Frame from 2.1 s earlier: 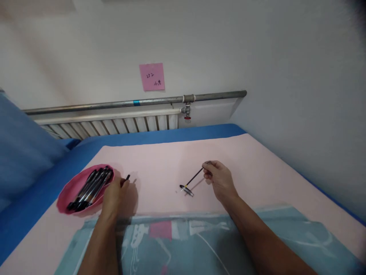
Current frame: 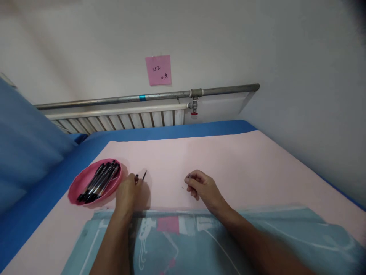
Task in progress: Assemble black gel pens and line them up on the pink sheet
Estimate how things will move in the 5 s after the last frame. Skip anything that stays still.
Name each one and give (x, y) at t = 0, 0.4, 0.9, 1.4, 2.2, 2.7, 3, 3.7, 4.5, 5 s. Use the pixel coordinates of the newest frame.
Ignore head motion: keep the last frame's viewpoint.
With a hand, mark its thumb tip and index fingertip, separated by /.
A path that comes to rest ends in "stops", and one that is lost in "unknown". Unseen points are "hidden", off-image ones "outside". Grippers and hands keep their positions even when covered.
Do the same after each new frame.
clear pen cap with black clip: (193, 185) (193, 185) (193, 185) (193, 185) (193, 185) (193, 185) (193, 185) (191, 186) (170, 188) (136, 182)
right hand: (186, 179)/(187, 181) (180, 192)/(182, 197) (179, 198)/(177, 196) (180, 197)/(178, 199) (180, 197)/(178, 200) (180, 196)/(178, 200) (180, 197)/(178, 201) (192, 186)/(194, 188) (172, 190)/(173, 190) (138, 181)/(140, 182)

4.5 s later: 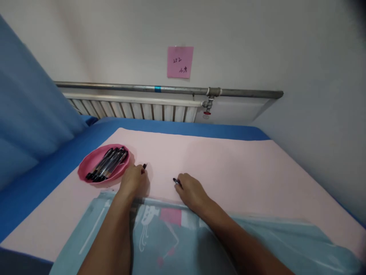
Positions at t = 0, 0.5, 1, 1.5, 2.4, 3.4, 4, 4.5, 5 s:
clear pen cap with black clip: (177, 181) (144, 170) (141, 170) (140, 171) (138, 176) stops
small metal pen tip cone: hidden hidden hidden hidden hidden (150, 183) (138, 186) (133, 183) (125, 185)
left hand: (143, 172)/(144, 173) (139, 172)/(140, 173) (139, 173)/(140, 172) (138, 172)/(139, 173) stops
right hand: (178, 183)/(178, 184) (145, 170)/(146, 171) (145, 170)/(144, 170) (147, 164)/(146, 165) (148, 166)/(145, 164) (150, 171)/(147, 162) (146, 187)/(141, 191) (148, 186)/(142, 191) (153, 169)/(148, 163)

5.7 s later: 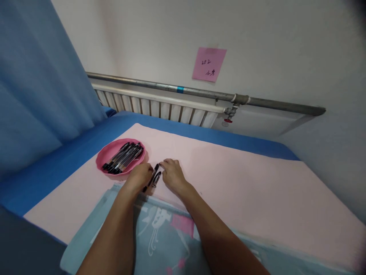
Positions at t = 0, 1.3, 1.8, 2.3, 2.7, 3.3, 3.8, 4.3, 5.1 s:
clear pen barrel with black grip: hidden hidden hidden hidden hidden (135, 150) (174, 164) (175, 168) (173, 165)
clear pen cap with black clip: hidden hidden hidden hidden hidden (137, 137) (183, 154) (183, 158) (193, 156)
left hand: (150, 171)/(152, 172) (150, 170)/(151, 172) (151, 169)/(151, 172) (132, 155)/(129, 153) (134, 153)/(129, 152) (139, 147)/(137, 146) (177, 164)/(176, 162) (176, 168)/(178, 170) (176, 165)/(176, 167)
right hand: (164, 170)/(158, 164) (167, 175)/(161, 177) (165, 184)/(158, 190) (168, 179)/(161, 183) (168, 179)/(161, 183) (171, 172)/(164, 172) (180, 151)/(176, 158) (182, 155)/(178, 162) (185, 154)/(186, 156)

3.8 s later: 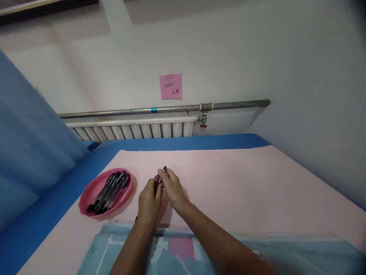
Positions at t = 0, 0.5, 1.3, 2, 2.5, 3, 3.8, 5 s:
clear pen cap with black clip: (164, 172) (167, 175) (175, 171) (170, 175) stops
left hand: (161, 183)/(161, 181) (163, 187)/(165, 188) (161, 185)/(162, 187) (160, 184)/(162, 191) (160, 180)/(162, 187) (160, 181)/(162, 189) (159, 183)/(161, 189) (160, 184)/(160, 193)
right hand: (160, 170)/(159, 177) (164, 173)/(162, 180) (167, 171)/(169, 172) (159, 174)/(162, 178) (159, 173)/(159, 175) (159, 174)/(159, 176) (159, 174)/(159, 177) (158, 175)/(161, 178)

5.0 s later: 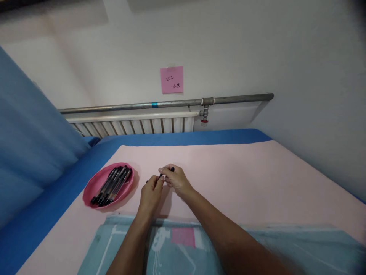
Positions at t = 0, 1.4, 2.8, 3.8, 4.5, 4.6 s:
clear pen barrel with black grip: (160, 178) (157, 178) (163, 183) (163, 182) (163, 186) (163, 186)
clear pen cap with black clip: (172, 169) (172, 169) (191, 159) (187, 163) (179, 168) (177, 170)
thin black ink refill: hidden hidden (174, 170) (183, 181) (174, 184) (172, 188)
left hand: (163, 178)/(162, 186) (162, 177)/(162, 186) (166, 183)/(165, 191) (164, 183)/(166, 191) (165, 187)/(164, 190) (163, 185)/(161, 185)
right hand: (160, 169)/(163, 172) (160, 169)/(164, 171) (181, 156)/(183, 158) (181, 166)/(183, 166) (172, 170)/(174, 171) (170, 172)/(172, 173)

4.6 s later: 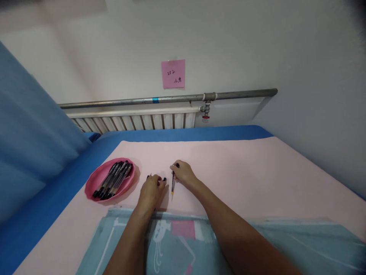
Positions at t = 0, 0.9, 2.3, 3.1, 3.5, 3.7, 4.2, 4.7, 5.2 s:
clear pen barrel with black grip: (164, 181) (163, 182) (152, 194) stops
clear pen cap with black clip: (177, 165) (170, 171) (161, 180) (162, 182) (161, 186) (159, 191) (163, 179) (160, 182) (157, 186)
thin black ink refill: (173, 183) (167, 181) (154, 192) hidden hidden hidden hidden hidden (154, 192)
left hand: (163, 180)/(161, 180) (168, 184)/(165, 189) (146, 181)/(146, 183) (147, 181)/(147, 185) (148, 181)/(147, 186) (148, 181)/(147, 185) (149, 181)/(147, 186) (149, 181)/(147, 185) (121, 174)/(120, 173)
right hand: (170, 167)/(173, 168) (166, 174)/(166, 174) (158, 182)/(157, 184) (160, 186)/(159, 187) (159, 191)/(158, 193) (158, 199)/(157, 201) (159, 183)/(159, 180) (159, 187)/(158, 185) (163, 183)/(162, 184)

